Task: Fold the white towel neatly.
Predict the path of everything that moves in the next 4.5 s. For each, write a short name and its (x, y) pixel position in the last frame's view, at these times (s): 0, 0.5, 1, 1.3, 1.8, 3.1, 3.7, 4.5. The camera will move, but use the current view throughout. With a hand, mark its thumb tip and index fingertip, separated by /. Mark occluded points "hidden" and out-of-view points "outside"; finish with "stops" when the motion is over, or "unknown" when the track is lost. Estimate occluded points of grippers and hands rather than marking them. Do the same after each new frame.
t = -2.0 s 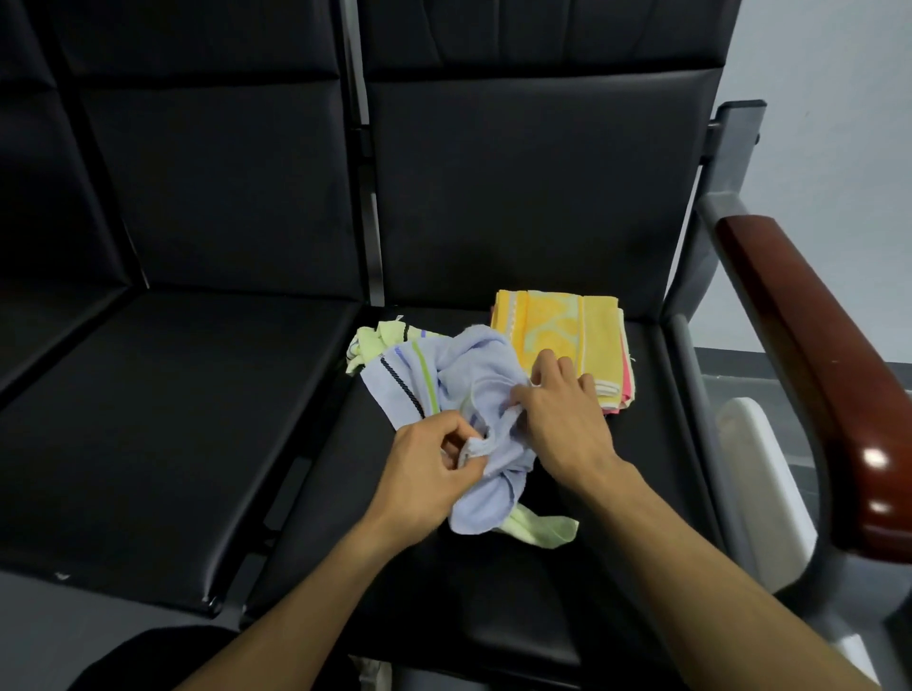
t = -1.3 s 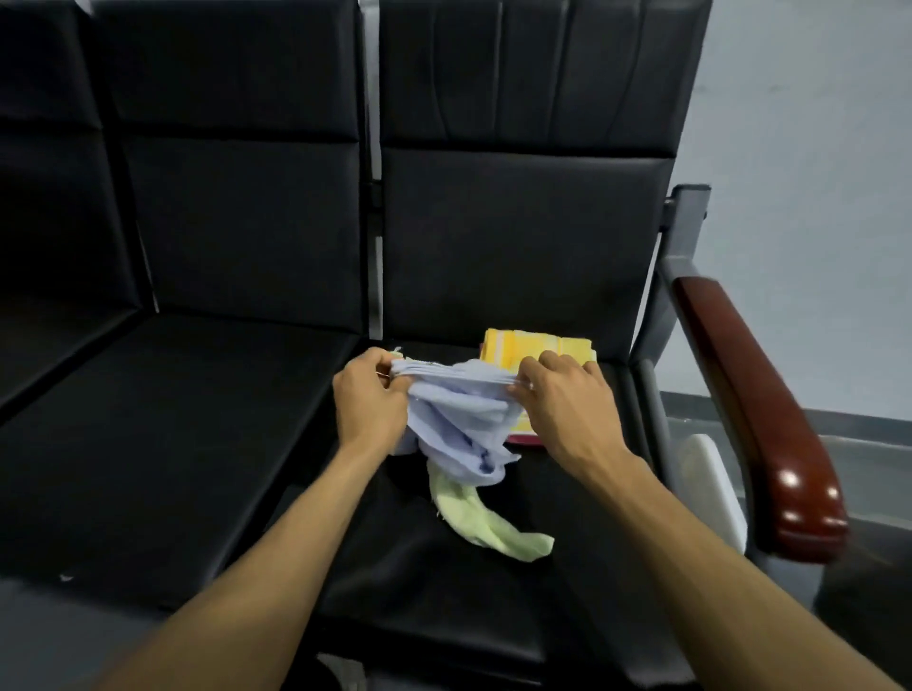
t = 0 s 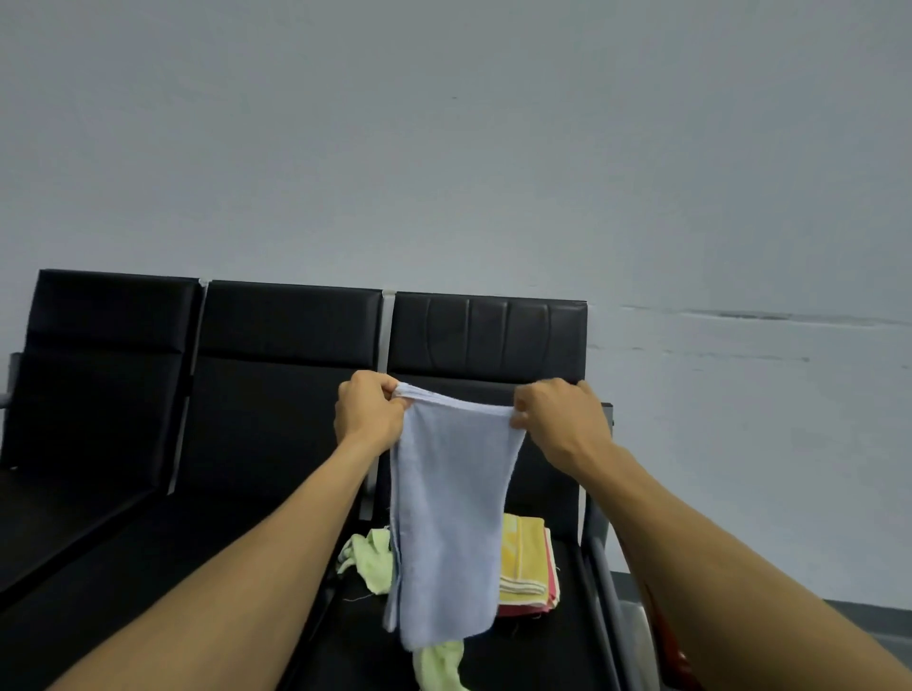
white striped towel: (450, 513) (458, 520) (464, 569) (462, 644) (468, 523) outside outside outside
left hand: (402, 395)/(410, 398) (411, 401)/(416, 402) (403, 434)/(410, 437) (408, 463)/(417, 465) (408, 454)/(419, 455) (440, 552)/(450, 583) (453, 648)/(435, 610) (456, 669)/(469, 604)
right hand: (514, 406)/(522, 408) (522, 408)/(530, 414) (541, 434)/(535, 433) (529, 461)/(527, 460) (526, 452)/(524, 452) (520, 557)/(520, 577) (499, 657)/(508, 637) (512, 680)/(505, 636)

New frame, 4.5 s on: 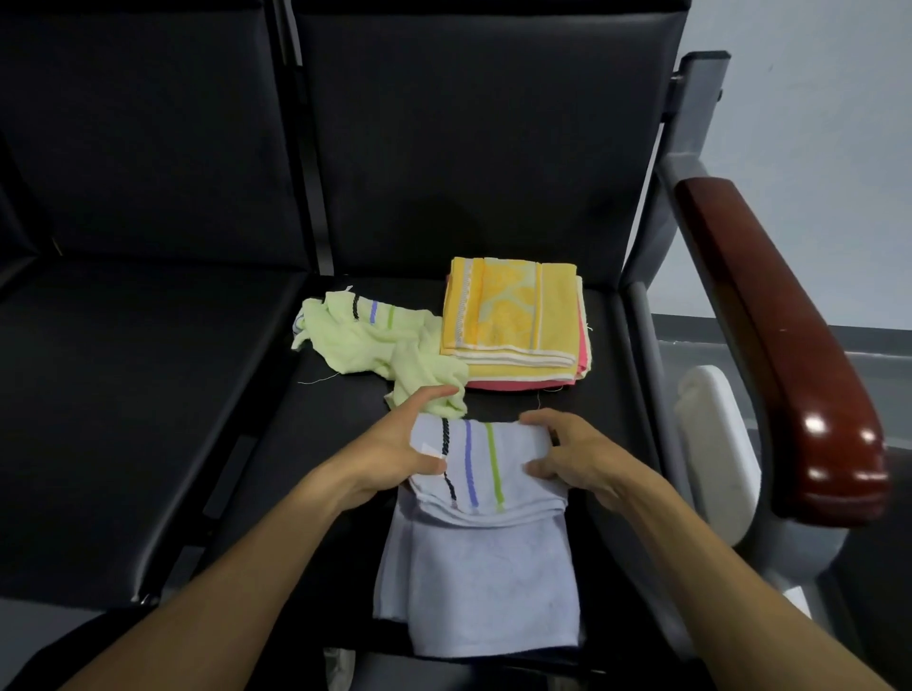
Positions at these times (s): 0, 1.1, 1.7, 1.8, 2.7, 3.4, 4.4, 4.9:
white striped towel: (482, 527) (480, 507) (474, 522) (478, 513) (487, 485) (499, 389) (510, 317) (515, 313)
light green towel: (396, 348) (396, 348) (396, 348) (396, 348) (396, 348) (396, 348) (396, 348) (356, 506)
left hand: (448, 466)/(464, 390) (438, 482)/(457, 415) (475, 481)/(448, 418) (475, 486)/(446, 417) (442, 436)/(421, 395) (470, 382)/(462, 319) (465, 295)/(438, 266) (422, 462)/(413, 436)
right hand: (524, 468)/(516, 416) (542, 488)/(506, 440) (480, 480)/(497, 420) (488, 474)/(511, 417) (531, 436)/(535, 387) (560, 378)/(532, 317) (539, 307)/(534, 291) (440, 486)/(448, 428)

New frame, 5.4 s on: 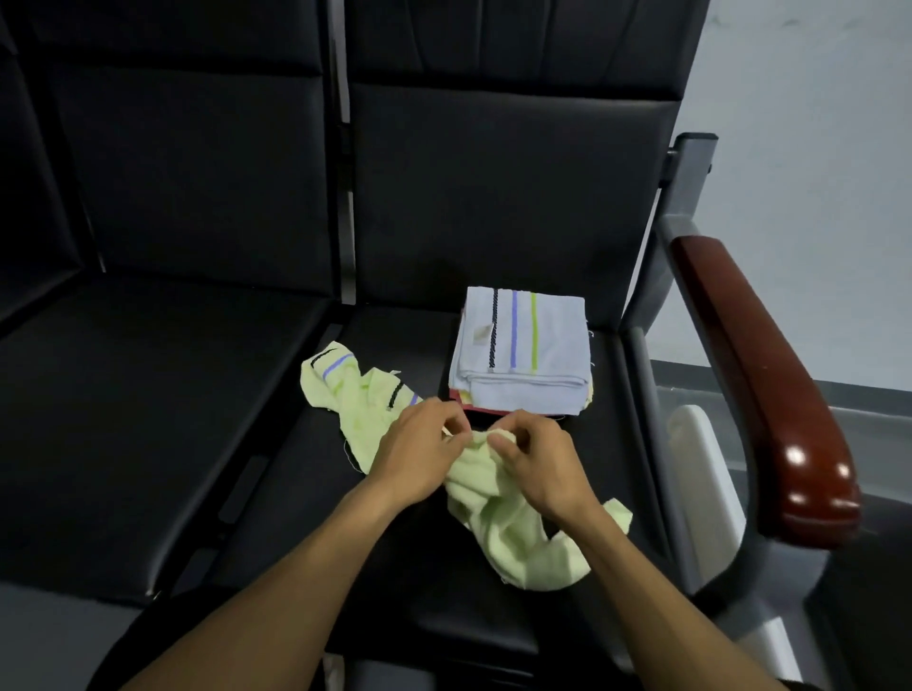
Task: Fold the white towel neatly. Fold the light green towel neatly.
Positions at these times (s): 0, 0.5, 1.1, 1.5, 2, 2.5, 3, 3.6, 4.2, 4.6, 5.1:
light green towel: (473, 477) (475, 376) (477, 381) (459, 373) (455, 383) (464, 365) (460, 379) (461, 380) stops
left hand: (470, 430)/(472, 435) (475, 406)/(468, 406) (470, 434)/(460, 407) (421, 396)/(420, 404) (445, 395)/(433, 380) (505, 487)/(494, 430) (448, 382)/(455, 386) (460, 391)/(443, 410) (452, 390)/(451, 385) (450, 381)/(462, 387) (462, 395)/(467, 405)
right hand: (491, 435)/(489, 438) (485, 400)/(498, 387) (521, 395)/(511, 401) (479, 437)/(484, 428) (492, 434)/(487, 417) (502, 407)/(512, 396) (481, 417)/(495, 386) (489, 414)/(500, 394) (534, 401)/(512, 401) (500, 405)/(507, 361) (521, 366)/(538, 353)

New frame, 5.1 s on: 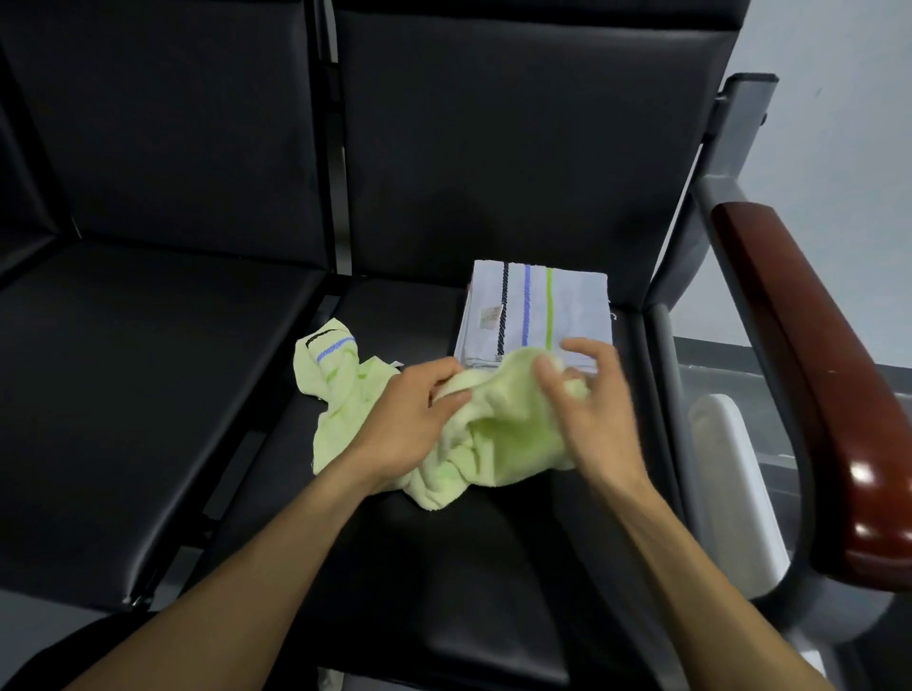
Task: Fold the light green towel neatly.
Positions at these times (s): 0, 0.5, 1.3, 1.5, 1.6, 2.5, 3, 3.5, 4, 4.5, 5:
light green towel: (470, 427) (494, 410) (486, 432) (489, 435) (492, 442) (493, 441) (468, 434) (493, 436) (476, 443) (492, 441) (483, 446)
left hand: (466, 391)/(471, 405) (496, 424)/(485, 419) (480, 400)/(478, 391) (491, 394)/(486, 394) (508, 411)/(485, 394) (505, 403)/(481, 405) (458, 362)/(470, 359) (473, 395)/(469, 397) (448, 356)/(444, 364) (464, 383)/(480, 370) (455, 373)/(470, 379)
right hand: (536, 361)/(556, 345) (525, 367)/(509, 386) (521, 363)/(488, 386) (507, 383)/(486, 394) (509, 383)/(486, 393) (512, 373)/(490, 401) (457, 424)/(456, 426) (520, 365)/(489, 398) (472, 406)/(482, 418) (526, 363)/(514, 373) (485, 389)/(486, 399)

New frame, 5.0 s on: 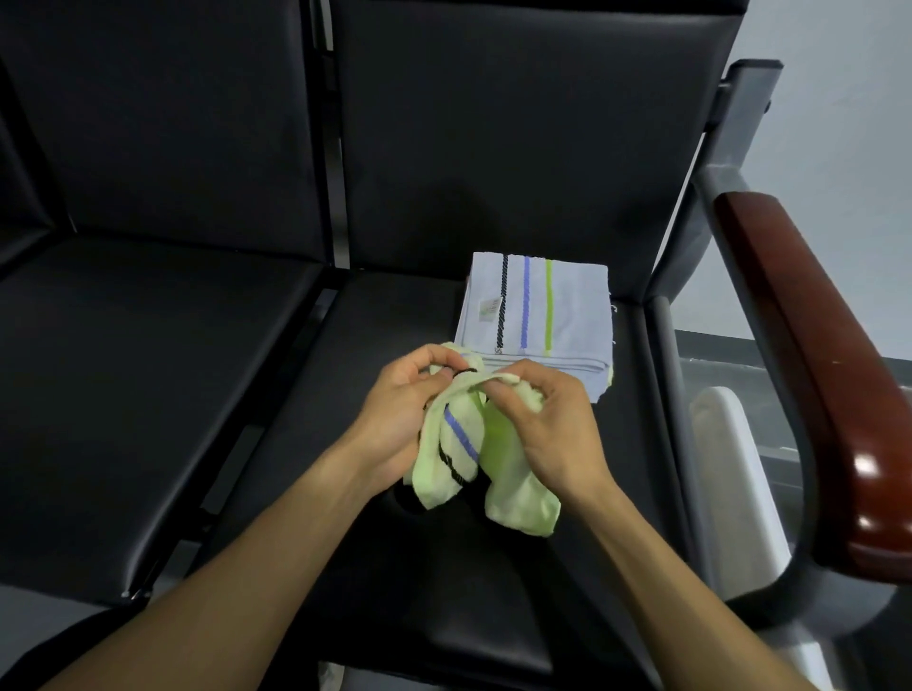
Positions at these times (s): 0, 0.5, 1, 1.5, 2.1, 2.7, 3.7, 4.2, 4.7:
light green towel: (482, 439) (488, 445) (489, 447) (477, 453) (477, 459) (440, 457) (454, 450) (451, 445) (444, 441)
left hand: (453, 366)/(469, 371) (467, 374)/(469, 378) (475, 382)/(473, 379) (461, 365)/(469, 367) (485, 384)/(484, 387) (378, 371)/(383, 381) (331, 359)/(343, 363) (315, 357)/(330, 355) (302, 355)/(315, 354)
right hand: (484, 382)/(485, 392) (504, 377)/(513, 349) (507, 373)/(508, 349) (490, 386)/(481, 385) (479, 384)/(491, 398) (461, 404)/(524, 438) (585, 433)/(609, 446) (616, 406)/(620, 405) (601, 410)/(608, 416)

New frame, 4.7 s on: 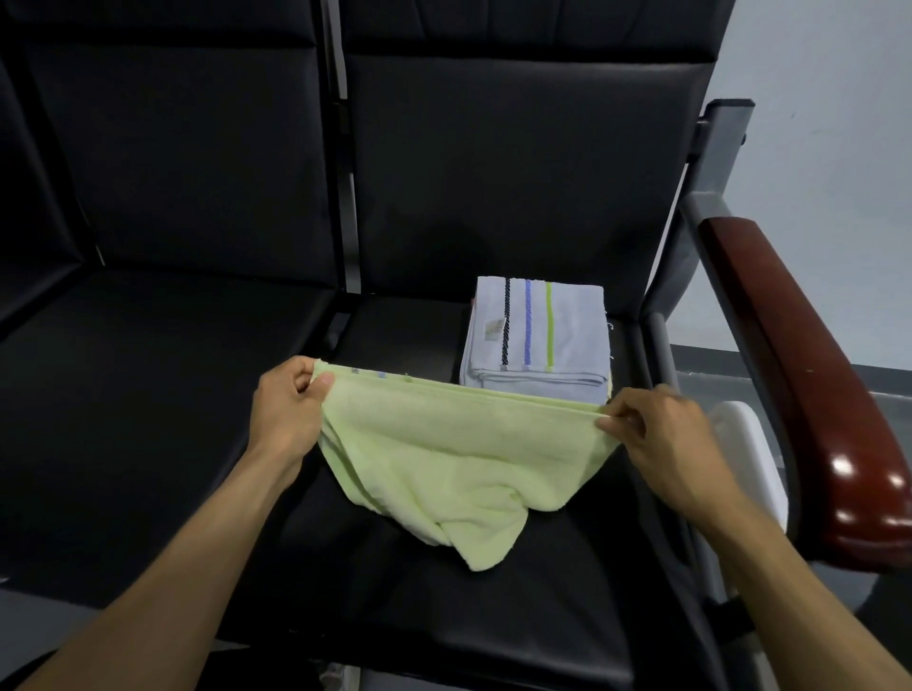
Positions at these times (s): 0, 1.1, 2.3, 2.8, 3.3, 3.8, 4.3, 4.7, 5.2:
light green towel: (456, 453) (489, 373) (478, 572) (480, 549) (477, 575) (478, 580) (476, 591) (476, 592) (462, 581)
left hand: (324, 375)/(335, 374) (115, 59)/(150, 74) (303, 387)/(312, 408) (393, 380)/(395, 394) (469, 419)/(467, 432) (483, 416)/(475, 432) (478, 465)/(458, 461) (492, 481)/(476, 471) (407, 454)/(402, 451)
right hand: (601, 421)/(608, 426) (907, 93)/(907, 136) (687, 410)/(683, 430) (598, 385)/(599, 405) (499, 420)/(498, 424) (486, 428)/(478, 427) (501, 464)/(481, 430) (492, 472)/(485, 453) (525, 458)/(529, 462)

